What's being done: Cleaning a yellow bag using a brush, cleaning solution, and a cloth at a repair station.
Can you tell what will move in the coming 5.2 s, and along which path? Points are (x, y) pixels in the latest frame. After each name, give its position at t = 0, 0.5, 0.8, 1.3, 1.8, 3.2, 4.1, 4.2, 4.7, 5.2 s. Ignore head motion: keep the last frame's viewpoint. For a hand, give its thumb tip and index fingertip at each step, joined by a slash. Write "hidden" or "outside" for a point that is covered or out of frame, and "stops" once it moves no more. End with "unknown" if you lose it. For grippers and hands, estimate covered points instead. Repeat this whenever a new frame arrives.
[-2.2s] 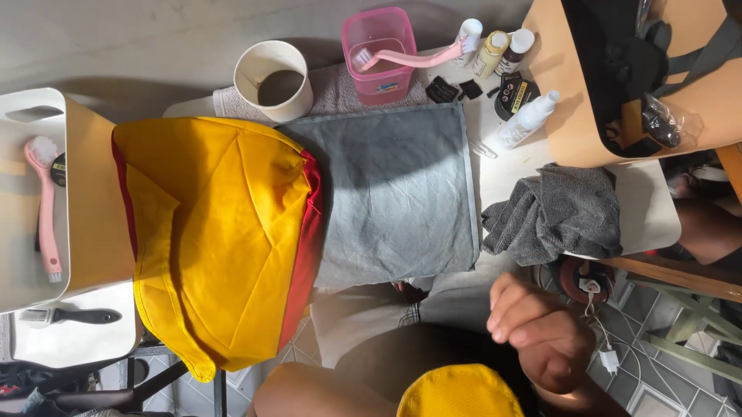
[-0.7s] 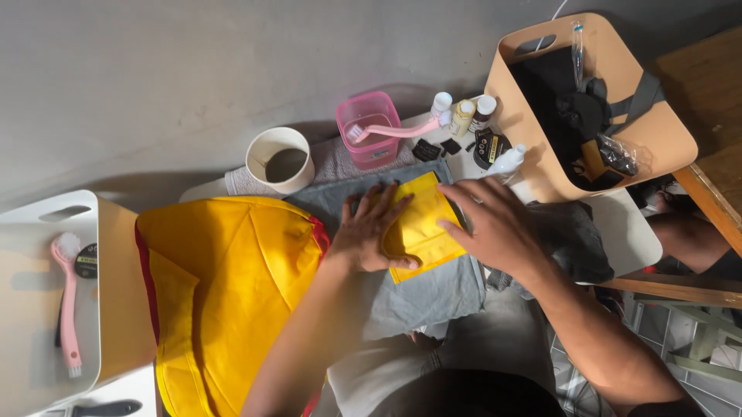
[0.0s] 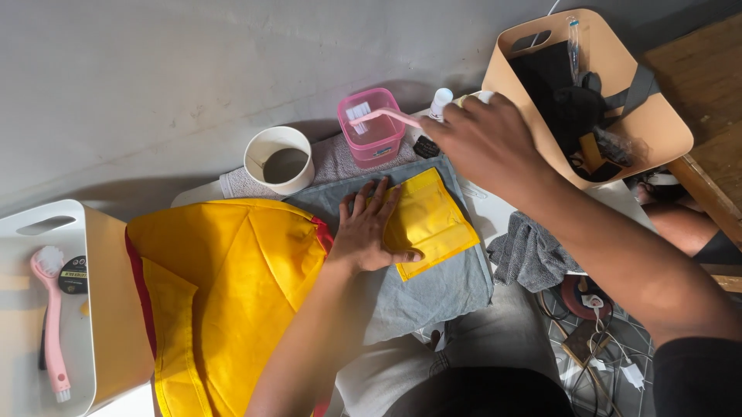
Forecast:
pink long-handled scrub brush: (400, 118) (423, 132) (427, 145) (429, 149) (458, 229) (454, 235) (460, 228) (452, 241) (459, 172) (405, 147)
left hand: (424, 258)/(402, 189) (419, 262)/(397, 190) (411, 257)/(398, 189) (410, 256)/(391, 187) (411, 249)/(380, 182) (426, 251)/(388, 180) (421, 249)/(384, 182) (421, 249)/(384, 181) (424, 251)/(385, 182) (419, 256)/(393, 186)
right hand: (443, 133)/(435, 130) (469, 168)/(456, 146) (472, 184)/(457, 161) (467, 193)/(457, 169) (503, 263)/(489, 245) (498, 275)/(484, 245) (492, 280)/(482, 249) (493, 282)/(482, 250) (495, 230)/(483, 200) (538, 198)/(543, 168)

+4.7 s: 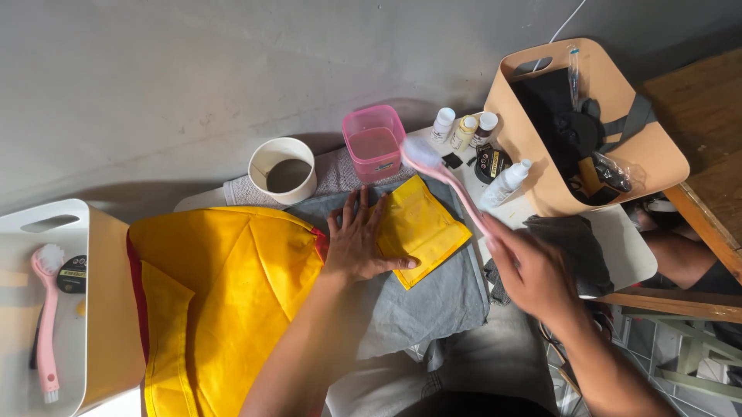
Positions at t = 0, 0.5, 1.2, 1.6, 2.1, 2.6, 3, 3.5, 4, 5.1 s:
pink long-handled scrub brush: (457, 188) (404, 161) (408, 143) (408, 143) (408, 143) (408, 143) (408, 143) (408, 143) (405, 129) (424, 144)
white spray bottle: (506, 184) (506, 184) (506, 184) (474, 220) (444, 231) (468, 204) (509, 175) (502, 184) stops
left hand: (418, 265)/(384, 195) (414, 270)/(392, 198) (413, 281)/(402, 207) (411, 283)/(402, 205) (412, 287)/(399, 203) (412, 284)/(396, 202) stops
right hand: (490, 247)/(478, 217) (532, 217)/(538, 188) (507, 207)/(550, 171) (467, 232)/(459, 193) (453, 240)/(421, 212) (470, 217)/(463, 179) (489, 181)/(525, 146) (451, 197)/(457, 168) (443, 145)/(425, 135) (461, 183)/(446, 153)

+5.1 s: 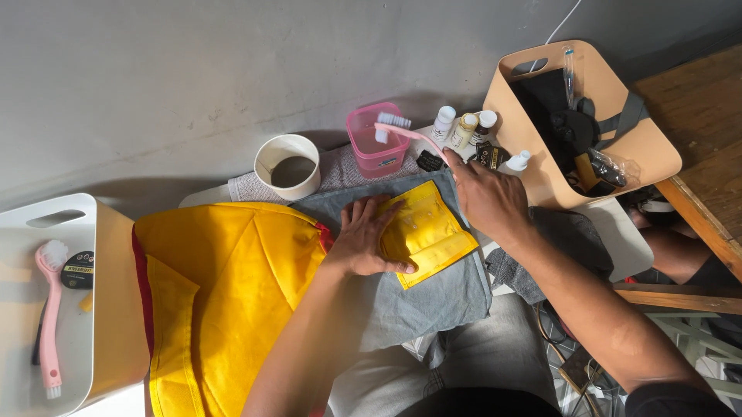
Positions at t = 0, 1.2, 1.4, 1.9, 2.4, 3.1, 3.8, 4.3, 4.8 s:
pink long-handled scrub brush: (427, 140) (454, 238) (455, 235) (459, 229) (464, 238) (447, 265) (458, 238) (466, 242) (439, 264)
left hand: (415, 274)/(402, 202) (379, 216)/(375, 178) (378, 215)/(373, 178) (376, 214)/(372, 179) (379, 210)/(386, 179) (387, 212)/(394, 187) (386, 215)/(391, 190) (383, 216)/(388, 187) (378, 217)/(383, 191)
right hand: (464, 178)/(448, 149) (480, 261)/(462, 242) (479, 260)/(467, 256) (482, 262)/(466, 247) (495, 270)/(475, 258) (482, 271)/(458, 257) (494, 253)/(470, 233) (501, 256)/(481, 238) (474, 259)/(454, 253)

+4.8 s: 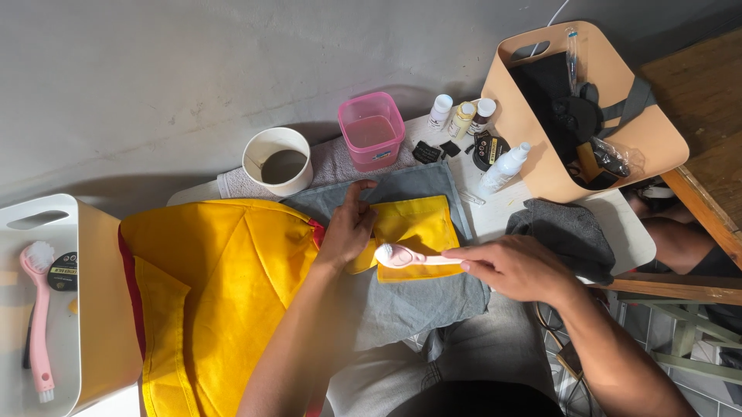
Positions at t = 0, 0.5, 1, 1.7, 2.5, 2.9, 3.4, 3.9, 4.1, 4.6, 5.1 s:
small yellow fabric pouch: (415, 237) (417, 235) (418, 235) (414, 254) (416, 247) (410, 255) (412, 247) stops
pink long-handled scrub brush: (434, 259) (435, 249) (433, 228) (454, 254) (477, 238) (479, 260) (486, 238) (474, 240) (463, 239) (437, 238) (437, 244)
left hand: (371, 211)/(375, 185) (369, 211)/(377, 187) (370, 209)/(379, 184) (379, 212)/(386, 173) (382, 212)/(392, 180) (378, 218)/(395, 221) (375, 218)/(392, 221) (375, 214)/(396, 215) (377, 211)/(392, 199) (380, 212)/(389, 191) (377, 210)/(383, 189)
right hand: (469, 254)/(448, 248) (464, 242)/(445, 238) (462, 234)/(445, 233) (485, 259)/(464, 250) (512, 266)/(486, 256) (516, 271)/(491, 256) (518, 261)/(494, 245) (506, 256)/(485, 244) (494, 257)/(468, 247) (465, 252)/(442, 239) (462, 254)/(442, 243)

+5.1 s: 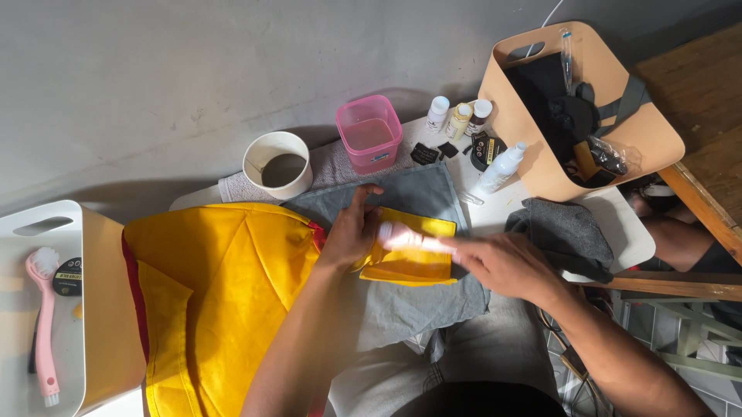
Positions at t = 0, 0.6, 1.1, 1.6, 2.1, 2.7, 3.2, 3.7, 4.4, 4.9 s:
small yellow fabric pouch: (409, 249) (407, 252) (407, 235) (405, 220) (398, 207) stops
pink long-handled scrub brush: (435, 244) (426, 268) (421, 290) (441, 244) (433, 257) (428, 266) (437, 262) (451, 221) (461, 213) (445, 265)
left hand: (375, 211)/(381, 191) (375, 210)/(381, 191) (366, 200)/(369, 186) (366, 212)/(370, 197) (367, 217)/(367, 204) (377, 236)/(386, 206) (382, 233)/(387, 214) (382, 232)/(387, 216) (373, 210)/(375, 226) (372, 212)/(371, 229)
right hand: (460, 253)/(440, 243) (458, 262)/(437, 258) (456, 283)/(432, 279) (471, 253)/(452, 239) (464, 270)/(444, 250) (467, 269)/(442, 262) (476, 263)/(454, 256) (477, 242)/(462, 232) (486, 236)/(469, 223) (482, 262)/(459, 251)

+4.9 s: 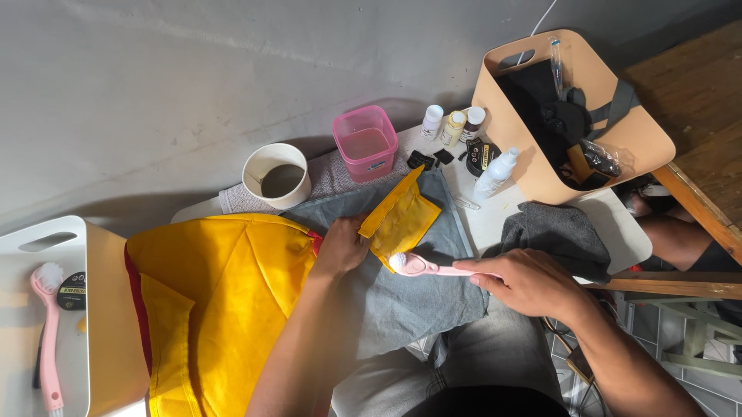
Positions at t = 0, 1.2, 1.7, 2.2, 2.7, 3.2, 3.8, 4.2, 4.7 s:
small yellow fabric pouch: (399, 220) (390, 226) (392, 236) (392, 233) (387, 224) (395, 228) (399, 225) stops
pink long-handled scrub brush: (445, 270) (400, 123) (395, 131) (393, 141) (424, 229) (422, 238) (417, 226) (401, 244) (408, 252)
left hand: (372, 220)/(371, 237) (365, 198)/(382, 224) (371, 216)/(379, 229) (365, 219)/(368, 236) (364, 202)/(372, 228) (371, 199)/(372, 223) (356, 197)/(369, 211) (354, 196)/(373, 213) (357, 198)/(376, 211)
right hand: (482, 267)/(459, 256) (429, 125)/(424, 121) (419, 130)/(421, 138) (416, 135)/(420, 143) (459, 244)/(441, 231) (446, 256)/(428, 241) (437, 247)/(422, 230) (427, 256)/(411, 241) (441, 257)/(426, 246)

